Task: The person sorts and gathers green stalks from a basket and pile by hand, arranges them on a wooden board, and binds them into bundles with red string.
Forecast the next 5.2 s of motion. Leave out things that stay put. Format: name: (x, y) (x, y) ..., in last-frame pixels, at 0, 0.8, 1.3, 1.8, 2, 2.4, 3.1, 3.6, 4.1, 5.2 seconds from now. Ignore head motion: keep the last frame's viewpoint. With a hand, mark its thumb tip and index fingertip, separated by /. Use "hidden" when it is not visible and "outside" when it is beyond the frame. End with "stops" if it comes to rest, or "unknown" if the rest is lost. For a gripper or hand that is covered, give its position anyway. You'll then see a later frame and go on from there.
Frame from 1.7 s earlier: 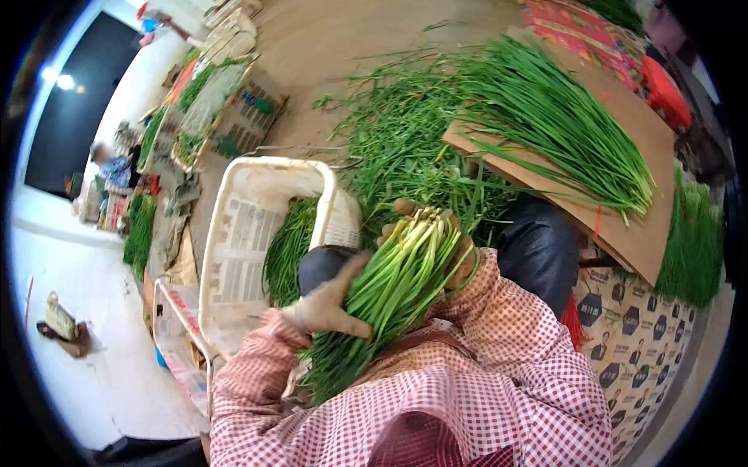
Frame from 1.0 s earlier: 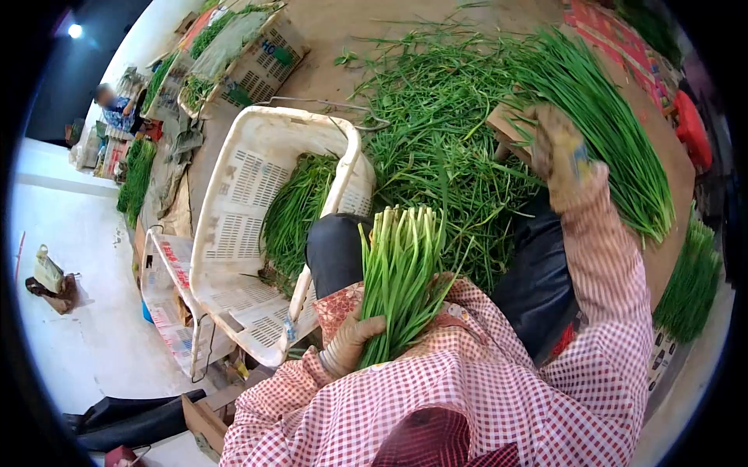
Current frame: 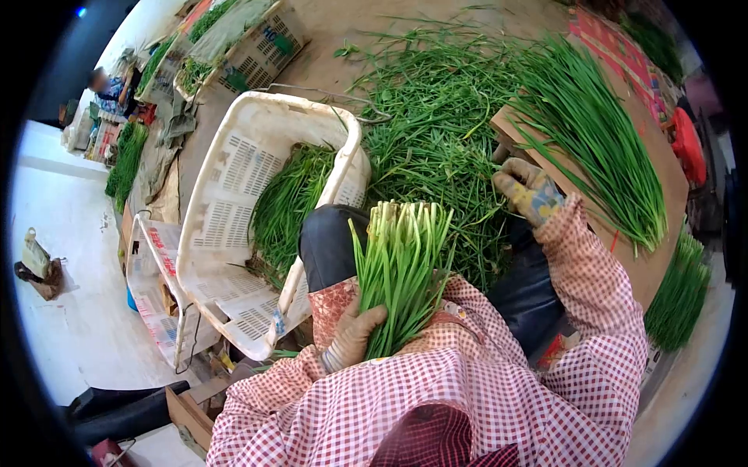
bunch of green chive stalks: (397, 280) (403, 281) (402, 282) (415, 277) (420, 290) (416, 284) (390, 289) (385, 287) (395, 292) (358, 288)
left hand: (381, 307)/(386, 281) (379, 298)/(393, 286) (392, 311)/(395, 289) (408, 322)/(394, 292) (414, 323)/(401, 289) (408, 329)/(394, 295) (384, 339)/(388, 305) (377, 343)/(388, 300) (373, 350)/(394, 307) (339, 340)/(368, 304)
right hand: (495, 182)/(494, 183) (442, 190)/(443, 195) (413, 246)/(409, 245) (438, 178)/(454, 154) (402, 246)/(411, 215) (448, 163)/(447, 170) (470, 155)/(473, 159) (447, 245)/(432, 250) (488, 183)/(431, 187) (415, 246)/(416, 225)

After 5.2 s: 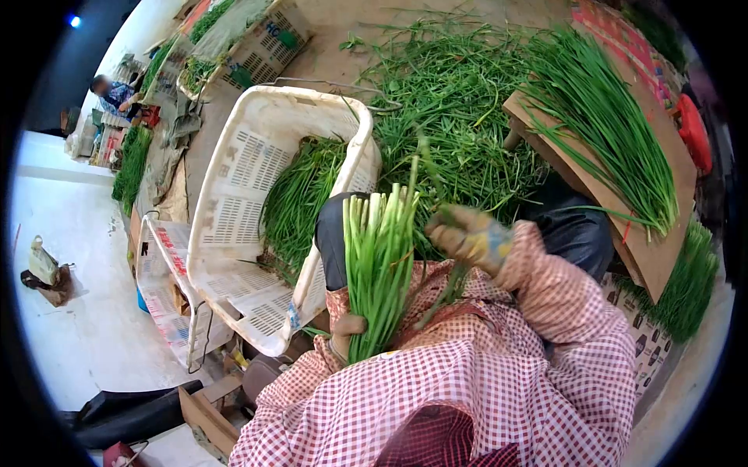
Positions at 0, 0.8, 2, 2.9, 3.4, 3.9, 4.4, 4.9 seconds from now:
bunch of green chive stalks: (376, 278) (393, 270) (395, 270) (425, 281) (419, 278) (420, 275) (423, 280) (426, 278)
left hand: (358, 332)/(386, 294) (384, 328)/(401, 281) (399, 324)/(384, 291) (391, 313)/(400, 278) (375, 306)/(394, 278) (380, 306)/(394, 276) (382, 305)/(400, 276) (385, 295)/(404, 273)
right hand: (434, 232)/(434, 212) (486, 194)/(476, 187) (474, 213)/(469, 168) (452, 242)/(432, 202) (448, 164)/(448, 152) (427, 213)/(429, 194) (428, 223)/(419, 196) (423, 215)/(413, 192)

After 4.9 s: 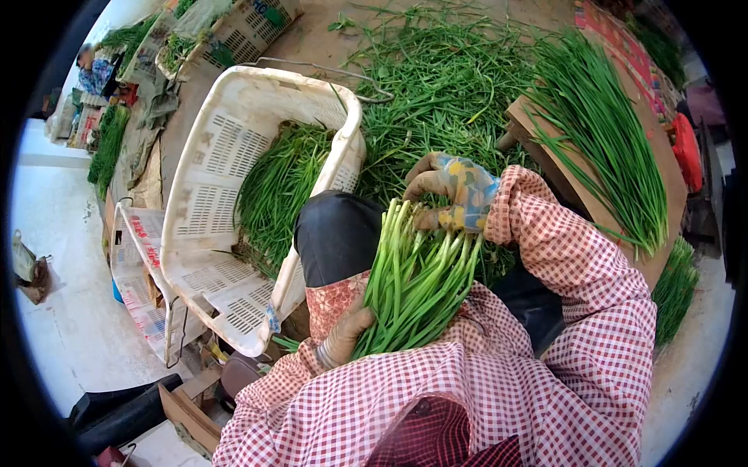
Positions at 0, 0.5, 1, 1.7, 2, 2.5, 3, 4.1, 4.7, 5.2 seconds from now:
bunch of green chive stalks: (415, 290) (411, 285) (400, 292) (439, 317) (469, 163) (394, 251) (252, 155) (602, 54) (630, 81) (490, 154)
left hand: (374, 311)/(391, 281) (367, 324)/(385, 286) (379, 357)/(371, 291) (426, 332)/(425, 265) (397, 441)/(415, 426) (367, 239)/(463, 224) (286, 161)/(298, 110) (527, 90)/(574, 84) (600, 126)/(576, 51) (499, 163)/(523, 138)
right hand: (418, 227)/(407, 200) (441, 102)/(445, 96) (465, 246)/(424, 216) (494, 237)/(468, 205) (573, 63)/(569, 51) (389, 402)/(357, 398) (429, 330)/(414, 302) (583, 201)/(585, 65) (626, 81)/(607, 74) (502, 123)/(501, 101)

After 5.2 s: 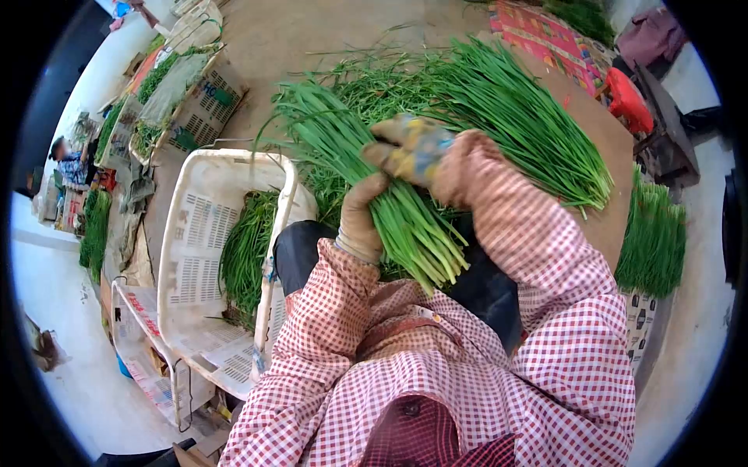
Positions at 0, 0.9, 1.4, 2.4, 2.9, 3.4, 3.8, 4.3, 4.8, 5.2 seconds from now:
bunch of green chive stalks: (365, 175) (303, 187) (357, 195) (467, 250) (464, 248) (374, 183) (360, 200) (345, 208) (336, 205) (340, 209)
left hand: (370, 180)/(394, 153) (357, 204)/(364, 173) (377, 214)/(387, 184) (410, 217)/(413, 198) (482, 273)/(479, 261) (434, 254)/(426, 226) (390, 266)/(388, 237) (365, 273)/(372, 251) (358, 277)/(362, 255) (367, 294)/(371, 269)
right hand: (372, 148)/(379, 131) (392, 288)/(409, 198) (440, 264)/(436, 212) (555, 290)/(557, 263) (539, 293)/(534, 265) (403, 232)/(405, 212) (379, 259)/(392, 208) (364, 251)/(354, 226) (417, 200)/(416, 187) (375, 212)/(371, 173)

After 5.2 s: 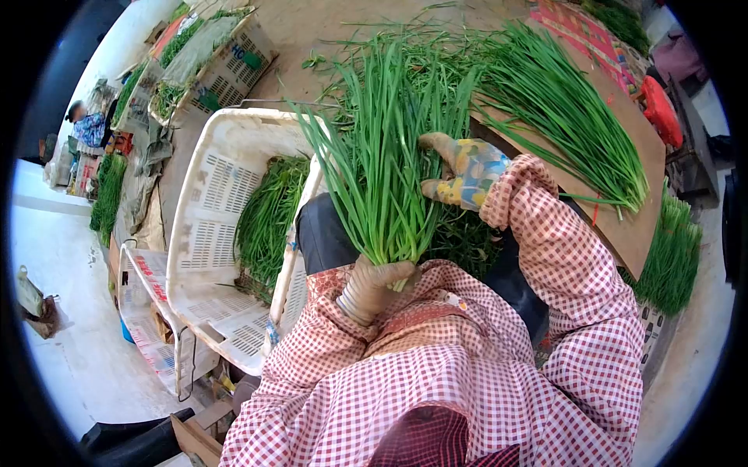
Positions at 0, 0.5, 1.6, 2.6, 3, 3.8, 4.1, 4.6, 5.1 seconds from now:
bunch of green chive stalks: (388, 175) (355, 169) (370, 172) (368, 168) (314, 128) (327, 69) (361, 81) stops
left hand: (410, 270)/(414, 243) (373, 250)/(375, 225) (388, 245)/(390, 215) (400, 236)/(394, 212) (340, 197)/(335, 179) (341, 103)/(347, 85) (380, 121)/(386, 99) (376, 128)/(380, 107) (382, 130)/(384, 109)
right hand: (428, 181)/(425, 140) (498, 79)/(491, 81) (414, 181)/(404, 191) (399, 204)/(399, 190) (466, 167)/(465, 171) (547, 165)/(545, 160) (530, 98)/(526, 95) (524, 105)/(530, 88) (552, 113)/(544, 105)

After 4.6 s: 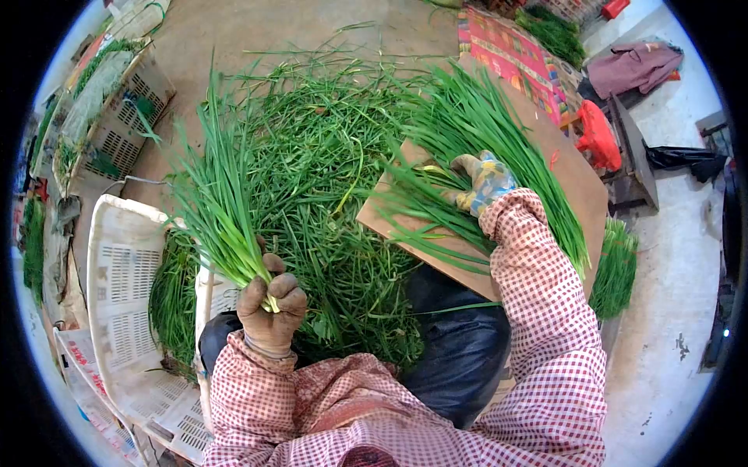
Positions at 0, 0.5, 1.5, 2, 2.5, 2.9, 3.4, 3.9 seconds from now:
bunch of green chive stalks: (226, 210) (230, 210) (260, 207) (254, 220) (235, 236) (253, 235) (268, 240) (258, 241)
left hand: (253, 285)/(256, 238) (261, 285)/(262, 238) (290, 293)/(291, 255) (290, 300)/(287, 257) (286, 328)/(283, 284) (303, 334)/(301, 295) (317, 337)/(316, 297) (310, 338)/(309, 302)
right hand: (449, 195)/(458, 165) (485, 201)/(475, 191) (483, 195)/(473, 179) (476, 192)/(476, 180) (472, 192)/(471, 177) (466, 181)/(470, 175) (458, 173)/(467, 164) (467, 180)/(469, 172)

